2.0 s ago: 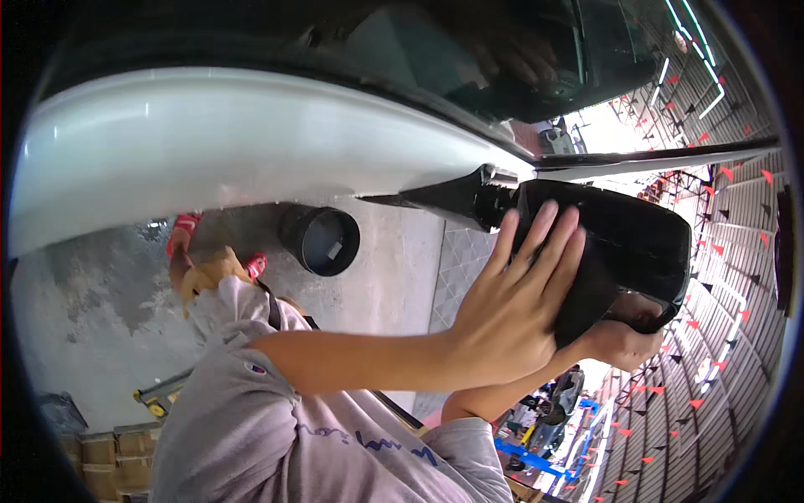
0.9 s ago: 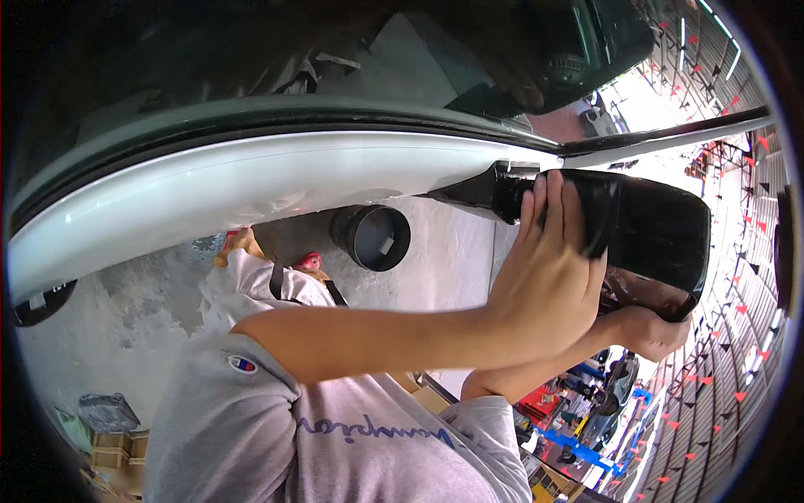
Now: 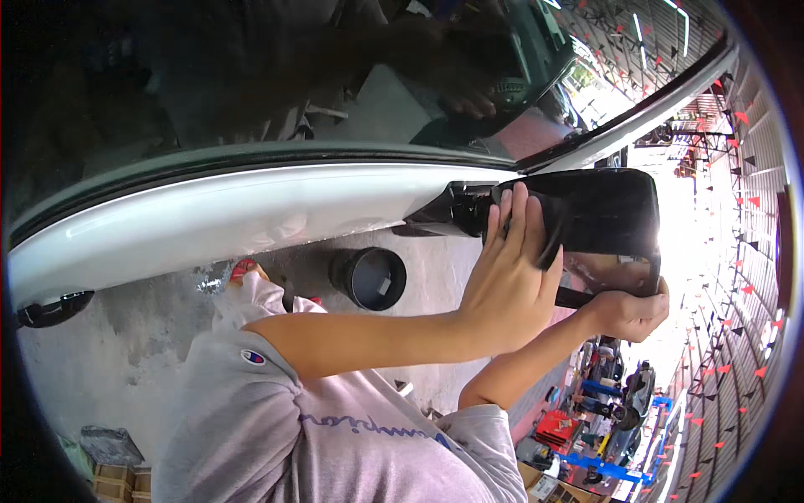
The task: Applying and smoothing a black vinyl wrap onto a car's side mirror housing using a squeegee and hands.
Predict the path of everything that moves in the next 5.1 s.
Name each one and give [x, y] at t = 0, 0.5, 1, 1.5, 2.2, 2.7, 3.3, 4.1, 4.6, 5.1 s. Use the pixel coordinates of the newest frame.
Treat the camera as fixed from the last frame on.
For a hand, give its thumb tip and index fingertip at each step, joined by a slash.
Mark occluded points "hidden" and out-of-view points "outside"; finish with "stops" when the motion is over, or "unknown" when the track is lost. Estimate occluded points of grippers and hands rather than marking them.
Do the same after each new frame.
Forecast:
dark flexible sheet: [545, 229] [543, 228] [548, 233] [571, 242] [483, 231] [550, 269] [538, 278] [531, 224] [528, 218] [512, 224]
left hand: [559, 254]/[536, 198] [553, 240]/[573, 188] [530, 249]/[586, 212] [559, 242]/[618, 204] [490, 230]/[526, 186] [541, 284]/[568, 219] [525, 305]/[510, 235] [527, 279]/[504, 236] [519, 259]/[510, 228] [509, 278]/[494, 247]
right hand: [666, 300]/[658, 277] [644, 284]/[646, 268] [643, 273]/[644, 262] [637, 270]/[641, 264] [638, 267]/[645, 262] [659, 283]/[650, 264] [677, 294]/[672, 268] [671, 293]/[664, 269] [665, 287]/[659, 265] [666, 283]/[658, 262]

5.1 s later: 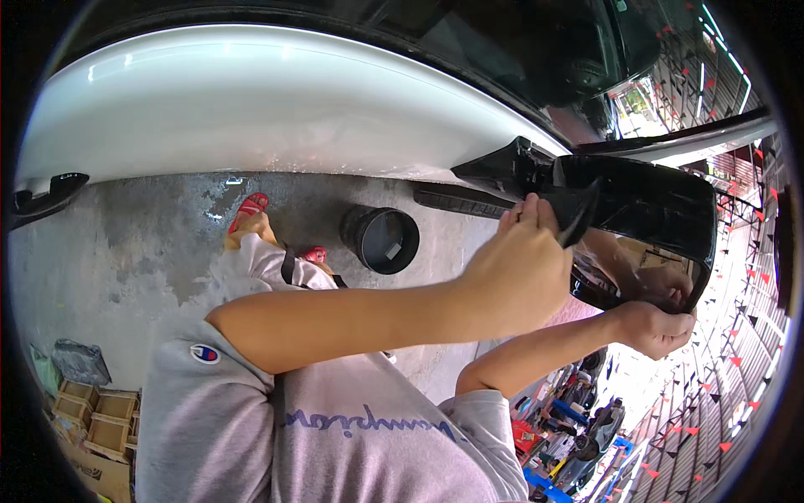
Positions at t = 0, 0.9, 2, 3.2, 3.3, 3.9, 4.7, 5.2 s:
dark flexible sheet: [572, 211] [547, 352] [534, 274] [592, 257] [572, 235] [585, 261] [598, 262] [577, 247]
left hand: [556, 266]/[546, 231] [544, 364]/[550, 329] [378, 265]/[389, 271] [352, 251]/[361, 250] [360, 238]/[365, 236] [362, 250]/[365, 254] [321, 222]/[326, 225] [290, 216]/[294, 219]
right hand: [691, 320]/[687, 299] [556, 373]/[569, 308] [556, 280]/[580, 236] [602, 254]/[580, 208] [581, 239]/[557, 190] [576, 264]/[560, 198] [587, 277]/[576, 208] [583, 251]/[566, 202]

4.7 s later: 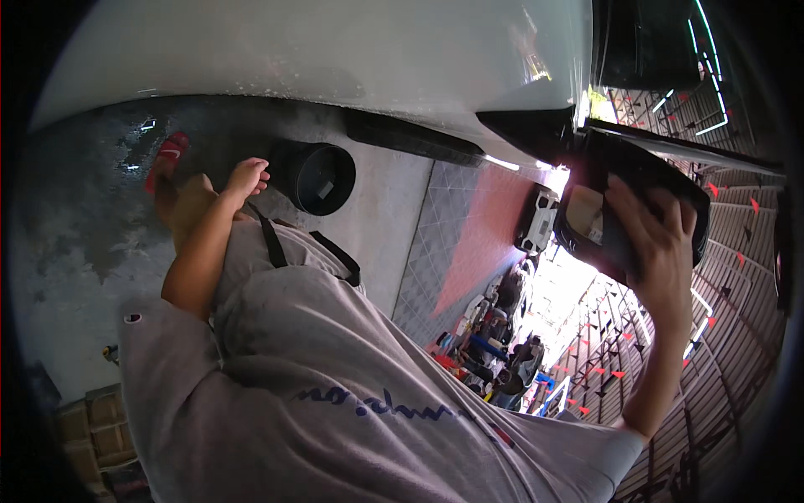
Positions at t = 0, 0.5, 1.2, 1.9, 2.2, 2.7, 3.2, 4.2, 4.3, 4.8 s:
dark flexible sheet: [623, 233] [606, 217] [601, 230] [586, 212] [584, 212] [570, 215] [602, 238] [602, 262] [589, 250] [599, 262]
left hand: [265, 162]/[269, 165] [229, 158]/[233, 161] [207, 151]/[212, 153] [189, 145]/[194, 147] [185, 142]/[190, 145] [199, 139]/[199, 143] [193, 145]/[195, 148] [197, 152]/[196, 157] [202, 151]/[202, 157] [213, 163]/[210, 167]
right hand: [608, 241]/[614, 187] [609, 220]/[603, 178] [617, 221]/[605, 186] [602, 211]/[593, 177] [601, 213]/[594, 180] [601, 221]/[594, 185] [617, 232]/[614, 201] [620, 264]/[628, 228] [607, 255]/[613, 219] [609, 262]/[625, 224]

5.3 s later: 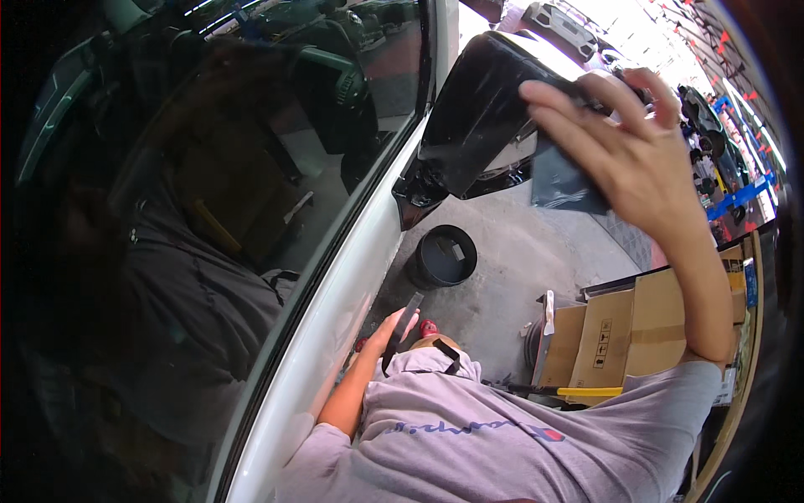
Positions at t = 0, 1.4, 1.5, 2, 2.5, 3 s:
dark flexible sheet: [564, 172] [580, 132] [594, 127] [521, 155] [660, 175] [517, 258]
left hand: [415, 317]/[416, 311] [417, 309]/[416, 304] [420, 310]/[420, 303] [446, 297]/[440, 287] [453, 299]/[445, 281] [516, 260]/[496, 240]
right hand: [562, 158]/[530, 113] [579, 124]/[563, 81] [584, 123]/[571, 79] [525, 125]/[519, 115] [640, 164]/[639, 135] [530, 261]/[519, 250]

